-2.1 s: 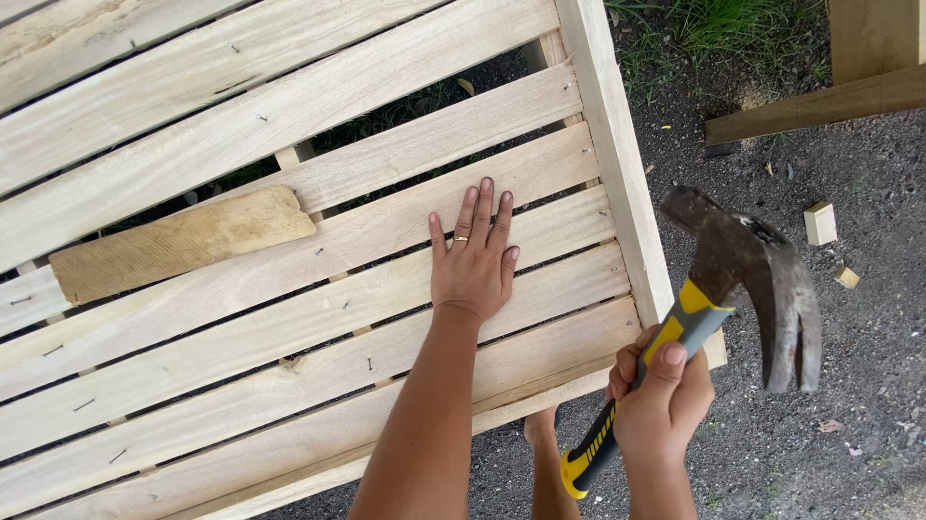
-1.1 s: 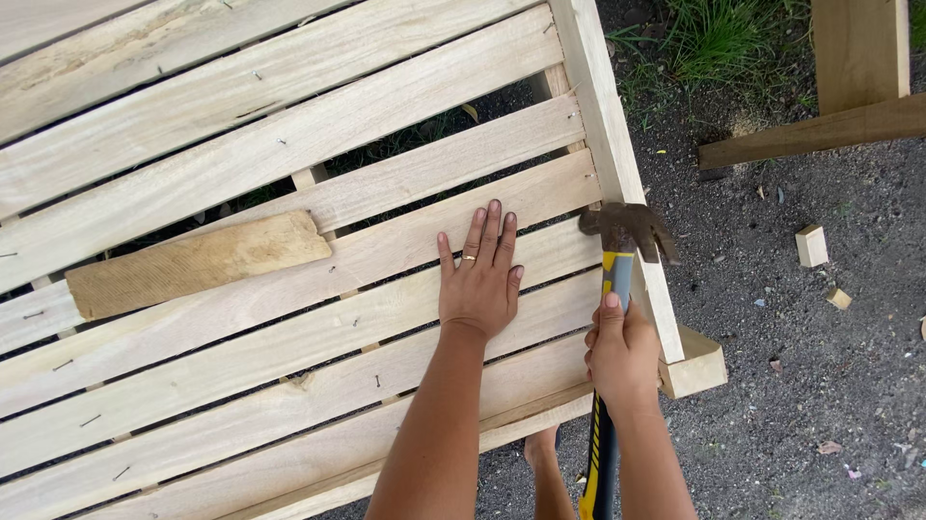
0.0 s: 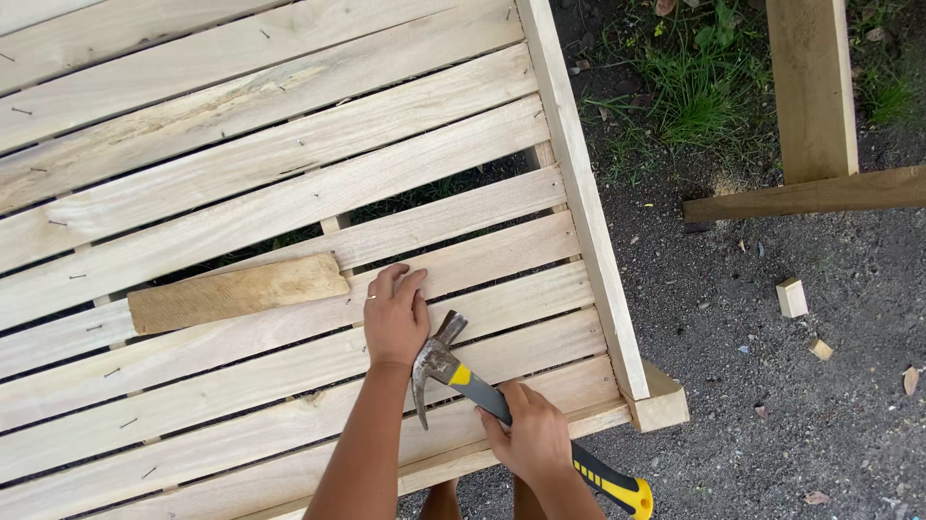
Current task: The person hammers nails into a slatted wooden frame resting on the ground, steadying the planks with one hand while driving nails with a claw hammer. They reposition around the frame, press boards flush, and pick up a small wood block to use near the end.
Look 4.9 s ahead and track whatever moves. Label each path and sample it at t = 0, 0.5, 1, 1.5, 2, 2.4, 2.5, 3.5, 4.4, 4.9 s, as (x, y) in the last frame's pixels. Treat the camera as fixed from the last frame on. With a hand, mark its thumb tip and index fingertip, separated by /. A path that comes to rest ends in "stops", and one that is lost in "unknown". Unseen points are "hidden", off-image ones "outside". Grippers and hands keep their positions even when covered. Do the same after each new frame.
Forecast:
claw hammer with yellow and black handle: (505, 409) (489, 394) stops
short flat brown wood scrap: (239, 293) (239, 293) (222, 279) (262, 388) (264, 400) stops
left hand: (415, 295)/(421, 274) (446, 286)/(423, 247) (319, 302)/(277, 249) (321, 355)/(260, 328) (466, 273)/(434, 233) (460, 227)/(432, 189) (458, 222)/(431, 185) (462, 233)/(432, 194) (466, 242)/(436, 203) (467, 240)/(439, 200)
right hand: (487, 410)/(505, 399) (488, 350)/(493, 331) (456, 282)/(450, 271) (463, 290)/(462, 242) (461, 283)/(475, 225) (455, 237)/(468, 187) (455, 221)/(470, 165) (469, 230)/(474, 177) (474, 238)/(476, 185) (476, 235)/(477, 180)

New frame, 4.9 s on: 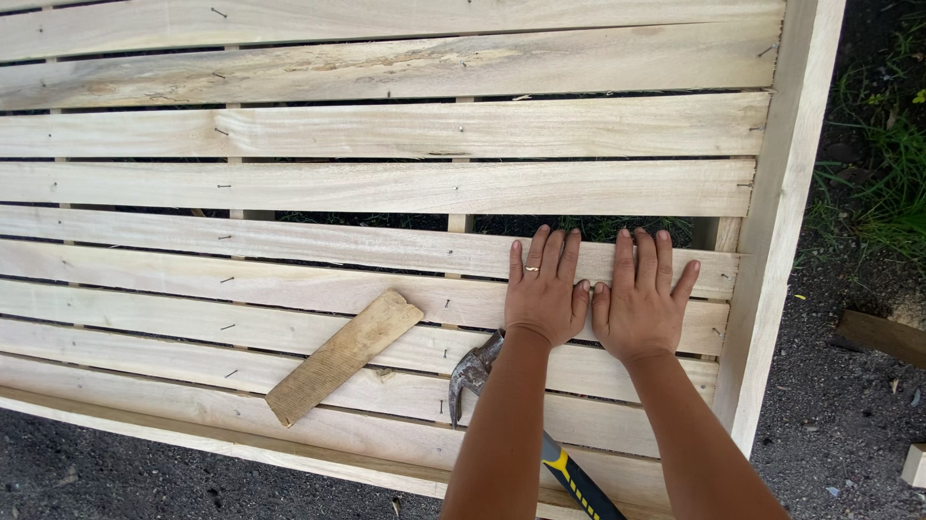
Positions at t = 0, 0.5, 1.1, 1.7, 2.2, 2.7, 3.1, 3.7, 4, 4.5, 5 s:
claw hammer with yellow and black handle: (553, 455) (553, 455) (553, 455) (553, 455) (553, 455) (553, 455) (546, 442) (585, 474) (644, 510) (631, 480) (640, 472)
left hand: (585, 281)/(572, 227) (580, 283)/(567, 230) (571, 284)/(563, 233) (573, 287)/(564, 235) (574, 284)/(566, 228) (583, 277)/(575, 219) (394, 344)/(337, 303) (424, 339)/(380, 290) (613, 351)/(614, 286) (656, 343)/(636, 276) (650, 342)/(628, 276)
right hand: (598, 282)/(626, 224) (592, 280)/(620, 223) (590, 280)/(614, 224) (582, 213)/(634, 155) (575, 198)/(637, 140) (570, 362)/(592, 334) (506, 428)/(534, 404) (562, 439)/(573, 430) (638, 479)/(620, 486) (627, 448)/(618, 450) (635, 438)/(630, 446)

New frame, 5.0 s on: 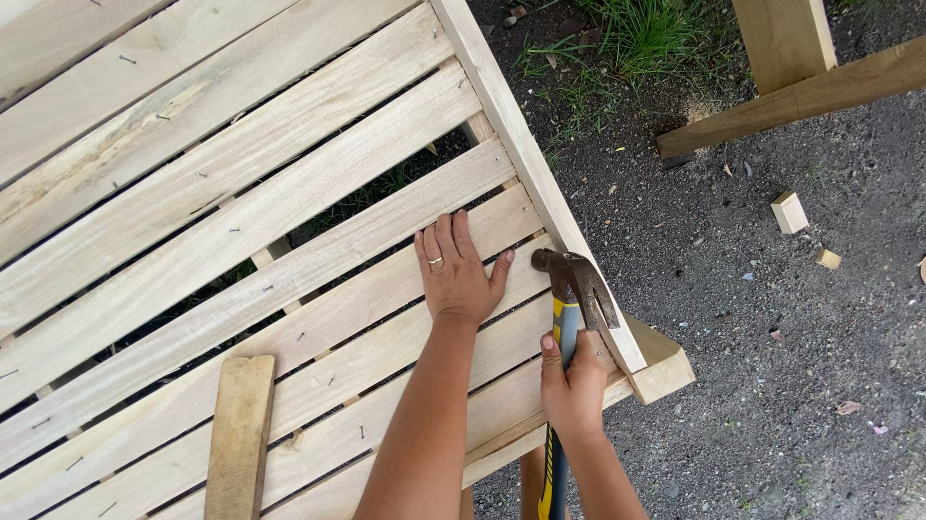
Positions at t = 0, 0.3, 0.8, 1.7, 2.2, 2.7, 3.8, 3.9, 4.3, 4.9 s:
claw hammer with yellow and black handle: (561, 361) (568, 349) (569, 337) (557, 304) (562, 296) (577, 322) (577, 326) (529, 314) (546, 352) (494, 350)
left hand: (510, 253)/(458, 212) (499, 248)/(460, 211) (497, 243)/(468, 207) (498, 242)/(467, 197) (495, 238)/(467, 195) (485, 245)/(465, 198) (479, 240)/(468, 191) (473, 241)/(464, 192) (468, 257)/(468, 206) (539, 208)/(524, 215)
right hand: (544, 337)/(552, 347) (551, 324)/(553, 332) (554, 310)/(564, 320) (546, 278)/(555, 287) (549, 269)/(555, 292) (554, 287)/(559, 293) (559, 281)/(556, 298) (532, 277)/(540, 297) (546, 333)/(530, 349) (506, 320)/(486, 332)

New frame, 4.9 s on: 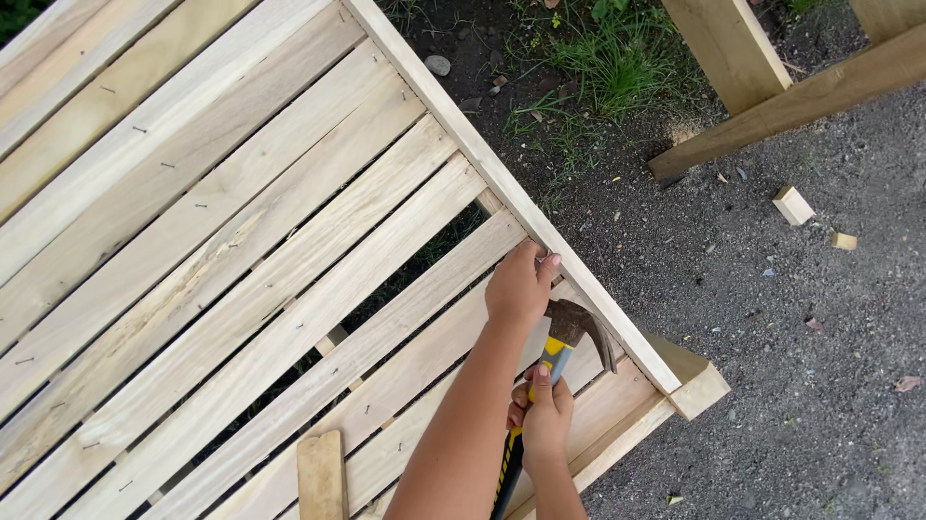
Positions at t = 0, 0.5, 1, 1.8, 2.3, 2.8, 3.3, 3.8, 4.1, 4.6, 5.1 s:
claw hammer with yellow and black handle: (538, 393) (521, 398) (517, 399) (519, 397) (521, 398) (522, 399) (527, 401) (521, 399) (528, 381) (541, 379) (520, 368)
left hand: (553, 257)/(540, 264) (545, 274)/(533, 277) (514, 234)/(509, 239) (542, 254)/(530, 262) (517, 227)/(503, 223) (531, 240)/(529, 245) (588, 309)/(581, 269) (508, 274)/(521, 231) (449, 323)/(458, 291) (455, 328)/(469, 300) (455, 330)/(468, 301)
right hand: (543, 362)/(528, 376) (534, 368)/(518, 382) (528, 369)/(512, 384) (531, 367)/(513, 382) (533, 367)/(515, 383) (534, 365)/(516, 381) (540, 362)/(520, 371) (532, 366)/(517, 377) (522, 359)/(527, 361) (535, 353)/(542, 362) (521, 347)/(524, 357)

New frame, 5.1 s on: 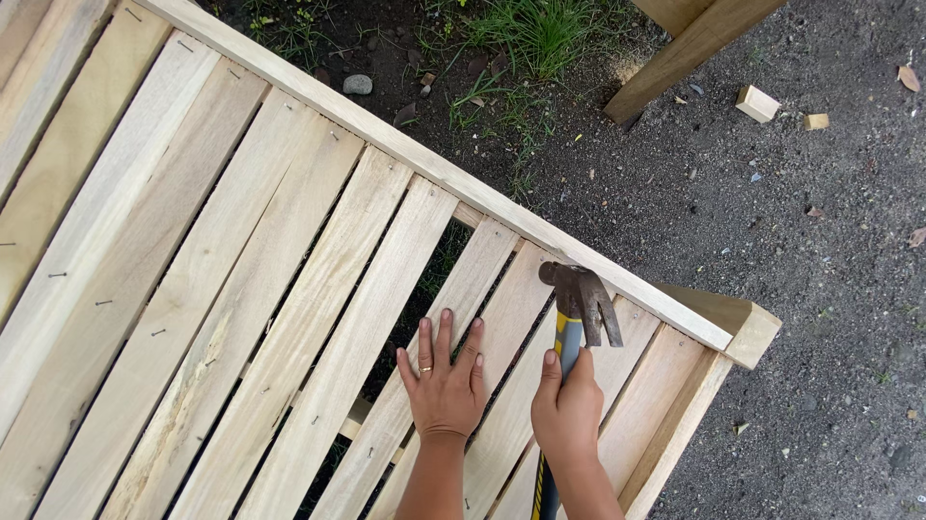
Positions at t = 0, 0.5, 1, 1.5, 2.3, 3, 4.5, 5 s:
claw hammer with yellow and black handle: (560, 376) (540, 366) (540, 369) (540, 367) (538, 367) (556, 367) (548, 335) (559, 337)
left hand: (477, 356)/(480, 322) (477, 358)/(479, 322) (492, 295)/(441, 302) (497, 295)/(444, 310) (488, 287)/(447, 305) (474, 281)/(454, 305) (461, 277)/(455, 295) (460, 279)/(455, 297)
right hand: (553, 354)/(558, 361) (535, 336)/(546, 349) (529, 335)/(538, 347) (530, 337)/(539, 349) (527, 340)/(533, 351) (534, 332)/(544, 324) (523, 300)/(539, 314) (532, 306)/(550, 314)

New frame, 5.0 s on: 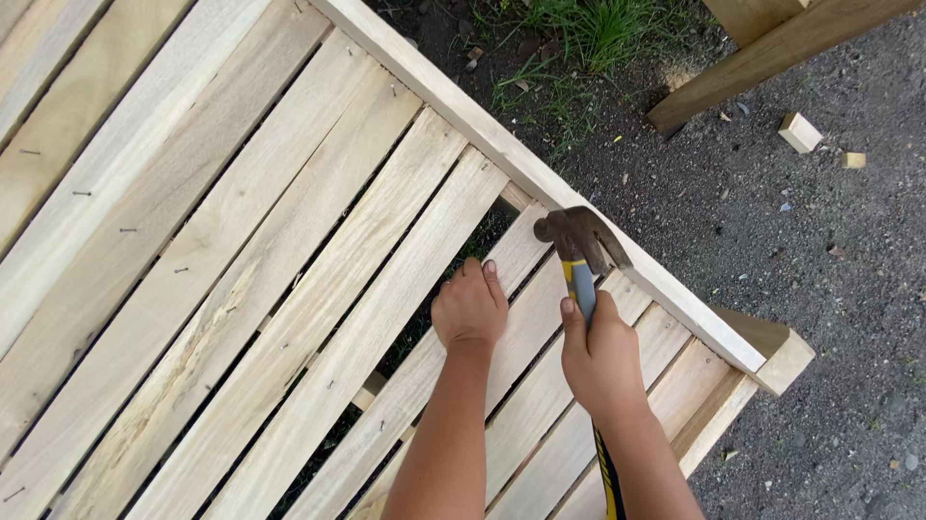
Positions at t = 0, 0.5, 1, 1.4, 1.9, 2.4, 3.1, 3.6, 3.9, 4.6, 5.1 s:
claw hammer with yellow and black handle: (590, 332) (579, 323) (586, 342) (595, 315) (579, 362) stops
left hand: (491, 260)/(481, 278) (489, 256)/(480, 270) (459, 302)/(452, 274) (453, 294)/(447, 272) (558, 211)/(540, 209) (569, 180)/(558, 181) (550, 205)/(546, 213) (548, 175)/(537, 179) (492, 281)/(451, 232) outside unknown
right hand: (567, 297)/(581, 308) (557, 288)/(573, 293) (556, 321)/(572, 314) (560, 283)/(582, 279) (592, 227)/(599, 220) (580, 202)/(583, 199) (582, 196)/(584, 204) (596, 176)/(596, 184) (655, 203)/(660, 180) unknown

